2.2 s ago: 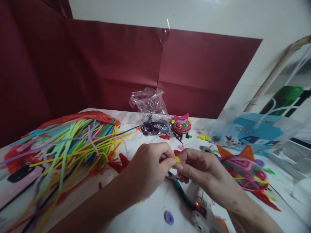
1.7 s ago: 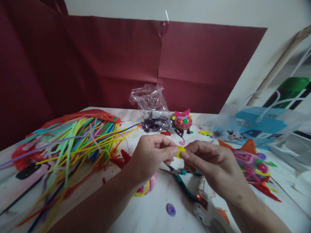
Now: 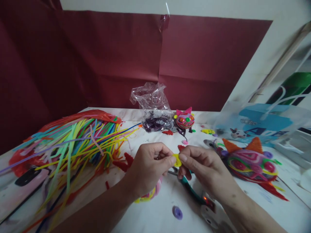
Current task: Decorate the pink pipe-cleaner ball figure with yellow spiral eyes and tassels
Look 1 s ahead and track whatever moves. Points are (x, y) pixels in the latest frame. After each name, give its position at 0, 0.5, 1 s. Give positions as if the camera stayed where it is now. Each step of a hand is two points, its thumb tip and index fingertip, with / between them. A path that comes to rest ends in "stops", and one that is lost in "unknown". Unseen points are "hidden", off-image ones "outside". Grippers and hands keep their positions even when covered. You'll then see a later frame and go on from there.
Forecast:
right hand: (178, 155)/(181, 169) (180, 156)/(183, 166) (177, 160)/(180, 162)

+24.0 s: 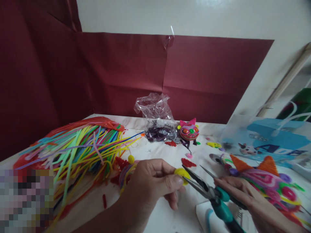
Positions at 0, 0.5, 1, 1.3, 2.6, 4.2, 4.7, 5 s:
yellow pipe-cleaner spiral: (182, 175) (188, 187) (188, 181) (188, 181) (181, 174) (190, 214) (189, 209) (190, 204)
green-handled pliers: hidden hidden (288, 156) (257, 157) hidden hidden hidden hidden
left hand: (185, 177)/(181, 186) (192, 184)/(181, 189) (191, 179)/(182, 188) (196, 179)/(182, 187) (185, 168)/(178, 181) (186, 207)/(185, 208) (190, 200)/(181, 199) (194, 193)/(181, 196)

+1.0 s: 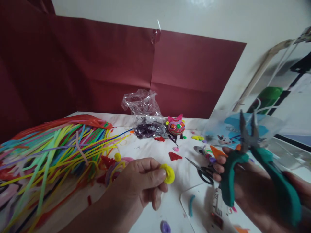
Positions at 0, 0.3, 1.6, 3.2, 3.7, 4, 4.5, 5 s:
yellow pipe-cleaner spiral: (168, 173) (168, 173) (162, 167) (167, 205) (168, 199) (168, 195) (154, 163) (158, 168)
green-handled pliers: (249, 144) (228, 146) hidden hidden hidden hidden (197, 162) (171, 174)
left hand: (171, 171)/(162, 181) (174, 171)/(163, 180) (165, 161)/(159, 175) (163, 199)/(163, 200) (169, 191)/(162, 191) (171, 184)/(161, 188) (155, 160)/(155, 169) (158, 163)/(158, 170)
right hand: (277, 161)/(231, 153) (251, 155)/(221, 147) unknown

